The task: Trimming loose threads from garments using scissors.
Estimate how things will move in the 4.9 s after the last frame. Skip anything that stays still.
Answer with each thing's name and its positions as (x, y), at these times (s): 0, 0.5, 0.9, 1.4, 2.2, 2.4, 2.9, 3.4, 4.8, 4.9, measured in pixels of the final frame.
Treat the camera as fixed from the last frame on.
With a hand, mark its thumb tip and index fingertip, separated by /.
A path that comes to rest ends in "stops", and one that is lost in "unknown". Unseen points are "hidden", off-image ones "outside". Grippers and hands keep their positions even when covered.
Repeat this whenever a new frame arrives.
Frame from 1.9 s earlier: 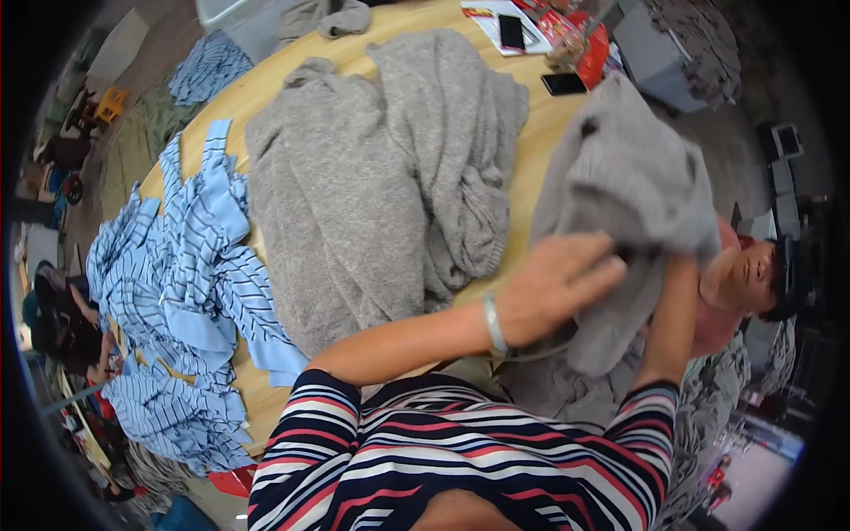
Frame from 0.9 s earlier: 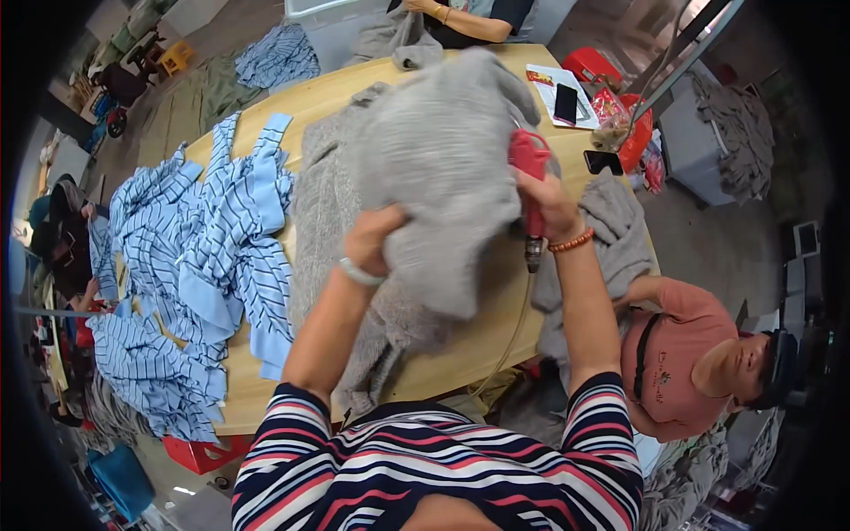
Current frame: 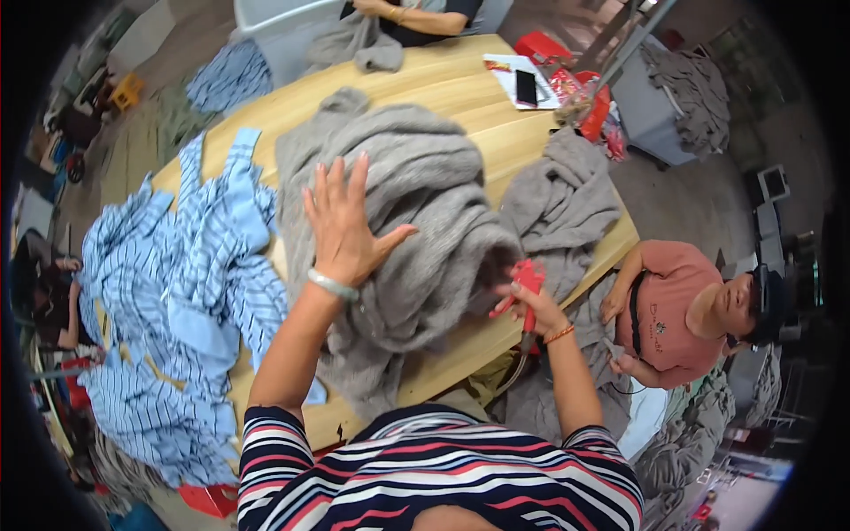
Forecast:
red-handled tool with metal tip and hose: (527, 283) (468, 137) (409, 134) (522, 211) (454, 312) (468, 341) (477, 338) (455, 304) (283, 241) (281, 225)
grey knit sweater: (414, 219) (397, 190) (362, 217) (368, 216) (375, 223) (366, 223) (362, 230) (338, 228) (380, 198) (383, 199)
left hand: (398, 224)/(343, 157) (342, 217)/(342, 205) (300, 217)/(271, 199) (391, 301)/(369, 262) (392, 270)/(390, 260) (386, 271)/(384, 262) (391, 289)/(389, 277) (250, 310)/(245, 302) (349, 321)/(318, 307) (346, 324)/(314, 304)
right hand: (512, 283)/(504, 276) (450, 154)/(431, 143) (399, 136)/(395, 133) (506, 222)/(509, 206) (454, 330)/(450, 302) (467, 356)/(460, 332) (477, 352)/(469, 331) (450, 318)/(444, 294) (303, 250)/(297, 237) (303, 238)/(296, 223)

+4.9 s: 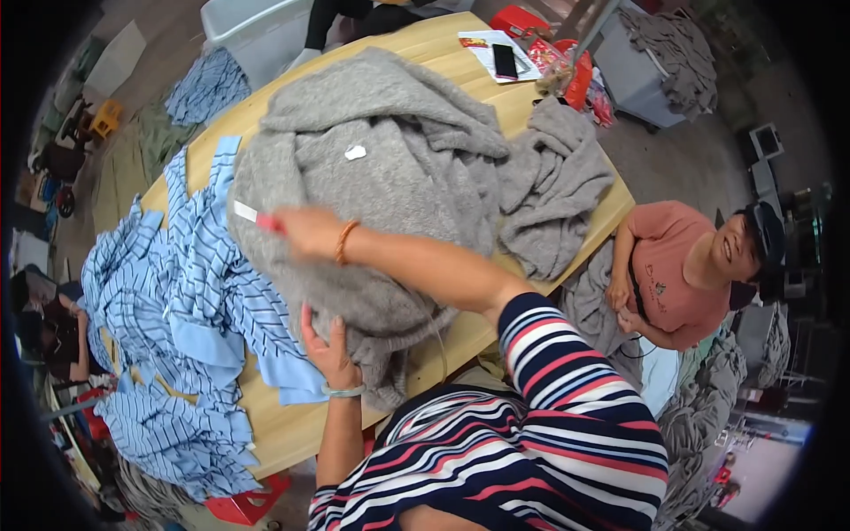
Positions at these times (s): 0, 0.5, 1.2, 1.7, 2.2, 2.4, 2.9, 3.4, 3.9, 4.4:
red-handled tool with metal tip and hose: (271, 223) (533, 143) (526, 315) (506, 342) (466, 328) (529, 306) (549, 286) (356, 270) (338, 428) (628, 271)
grey knit sweater: (369, 186) (370, 180) (373, 187) (380, 196) (375, 184) (391, 181) (390, 173) (163, 333) (198, 439) (588, 203)
left hand: (346, 316)/(313, 299) (401, 275)/(372, 252) (411, 238)/(413, 241) (390, 262)/(400, 257) (379, 263)/(377, 263) (385, 285)/(372, 264) (426, 241)/(444, 227) (139, 456)/(63, 420) (336, 371)/(304, 242) (670, 137)/(676, 92)
right hand: (294, 233)/(286, 219) (519, 155)/(521, 139) (522, 329)/(521, 306) (503, 356)/(495, 327) (474, 340)/(468, 310) (517, 317)/(520, 290) (543, 292)/(547, 275) (348, 304)/(348, 236) (355, 456)/(331, 431) (612, 281)/(619, 246)

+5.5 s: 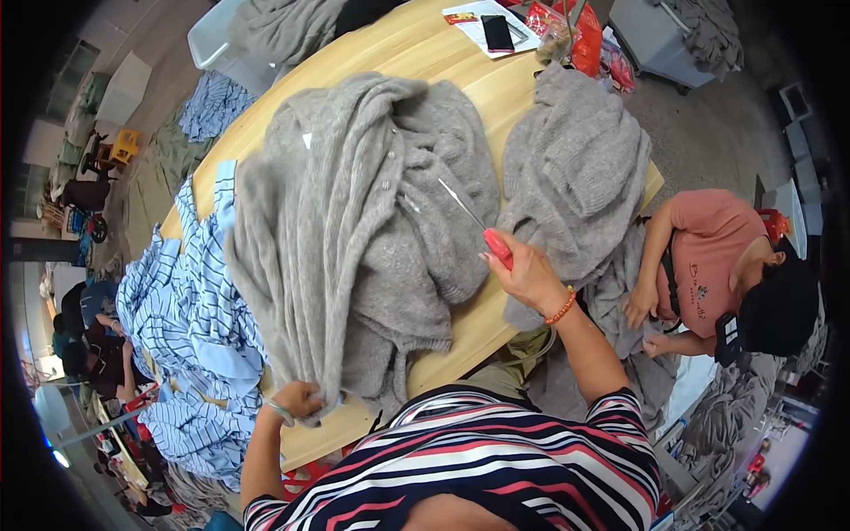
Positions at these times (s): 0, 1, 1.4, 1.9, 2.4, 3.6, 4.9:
red-handled tool with metal tip and hose: (497, 246) (466, 198) (479, 283) (462, 304) (484, 249) (320, 343) (469, 299)
grey knit sweater: (325, 219) (324, 180) (316, 194) (297, 229) (314, 190) (223, 349) (315, 236)
left hand: (321, 406)/(314, 402) (414, 210)/(408, 166) (411, 257)/(407, 218) (402, 282)/(397, 251) (397, 185)/(390, 154) (330, 379)/(306, 361) (401, 242)/(392, 208)
right hand: (489, 256)/(493, 232) (465, 212)/(470, 196) (476, 296)/(481, 280) (462, 313)/(466, 295) (478, 262)/(483, 238) (336, 360)/(305, 339) (465, 308)/(468, 283)

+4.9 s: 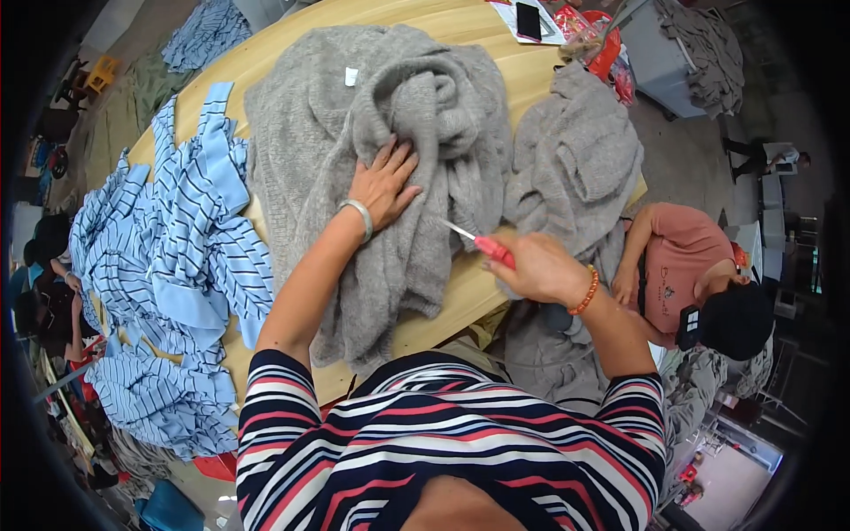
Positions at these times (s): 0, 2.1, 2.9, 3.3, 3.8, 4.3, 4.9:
red-handled tool with metal tip and hose: (494, 251) hidden (659, 179) (586, 196) (503, 187) (476, 165) outside
grey knit sweater: (365, 153) (521, 229) (600, 145) (608, 159) stops
grey knit sweater: hidden hidden (381, 145) (385, 147) (347, 177) (379, 150) (329, 165)
left hand: (416, 188)/(413, 153) (550, 376)/(574, 369) (519, 217)/(537, 165) (434, 191)/(444, 175) (241, 305)/(234, 290) (376, 266)/(383, 233) (304, 344)/(307, 324)
right hand: (492, 259)/(493, 236) (511, 313)/(501, 280) (651, 166)/(650, 172) (580, 196)/(593, 175) (493, 197)/(497, 163) (459, 164)/(477, 151) (348, 2)/outside

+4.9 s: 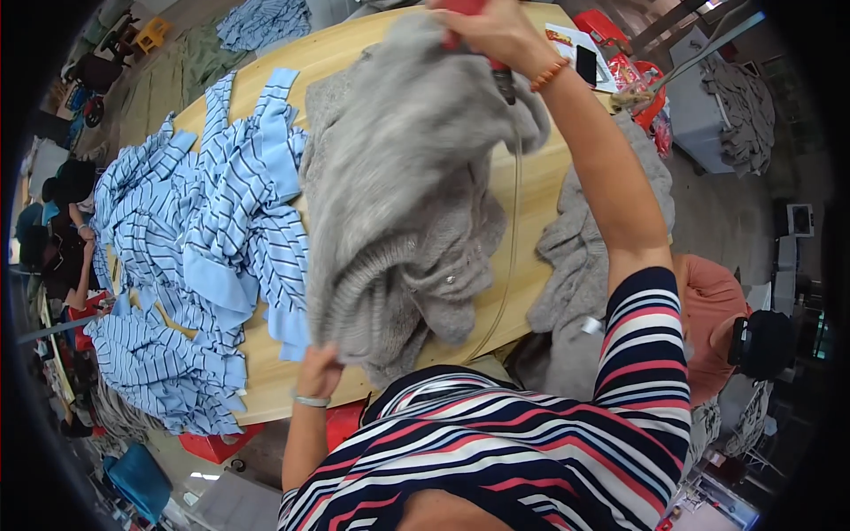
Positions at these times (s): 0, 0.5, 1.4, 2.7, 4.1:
red-handled tool with metal tip and hose: (471, 19) (513, 170) (480, 254) (510, 263) (510, 274)
grey knit sweater: (405, 179) (391, 185) (394, 180) (390, 191) (371, 175)
left hand: (335, 346)/(340, 326) (367, 195)/(351, 172) (414, 189)/(407, 170) (332, 235)/(327, 220) (411, 165)/(403, 160)
right hand: (441, 24)/(442, 19) (498, 182)/(496, 156) (484, 266)/(502, 262) (501, 280)/(508, 265) (513, 284)/(520, 270)

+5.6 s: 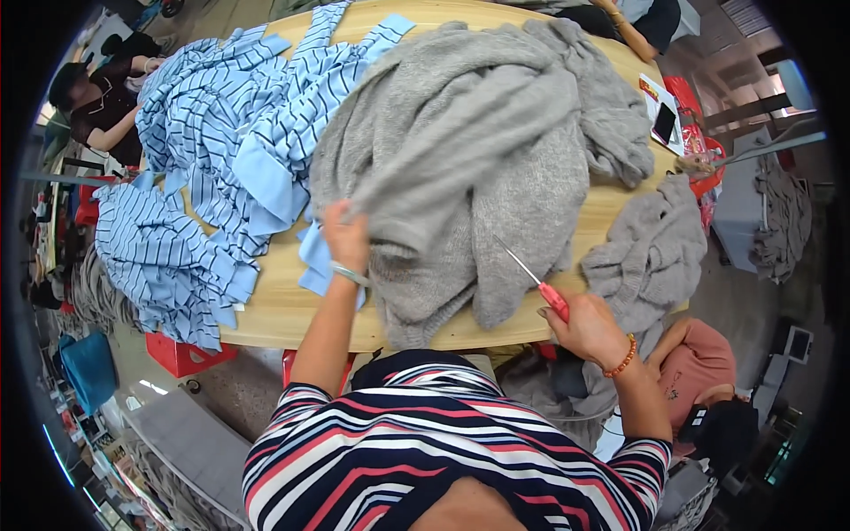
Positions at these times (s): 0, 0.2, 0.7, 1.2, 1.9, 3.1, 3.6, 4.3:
red-handled tool with metal tip and hose: (554, 301) (531, 298) hidden hidden (629, 251) (596, 237) (602, 228) (561, 298)
grey knit sweater: (438, 146) (425, 128) (416, 172) (708, 277) (653, 258) stops
grey knit sweater: (511, 246) (511, 246) (511, 246) (511, 246) (467, 162) (491, 148) (479, 111) (479, 146)
left hand: (370, 213)/(366, 205) (336, 206)/(335, 198) (380, 312)/(401, 284) (679, 341)/(708, 325) (402, 151)/(411, 116) (490, 214)/(487, 211) outside (496, 192)/(500, 189)
right hand: (545, 314)/(551, 302) (526, 308)/(535, 297) (467, 271)/(461, 236) (725, 325)/(701, 315) (625, 256)/(635, 242) (587, 241)/(595, 226) (594, 232)/(599, 209) (561, 305)/(559, 282)

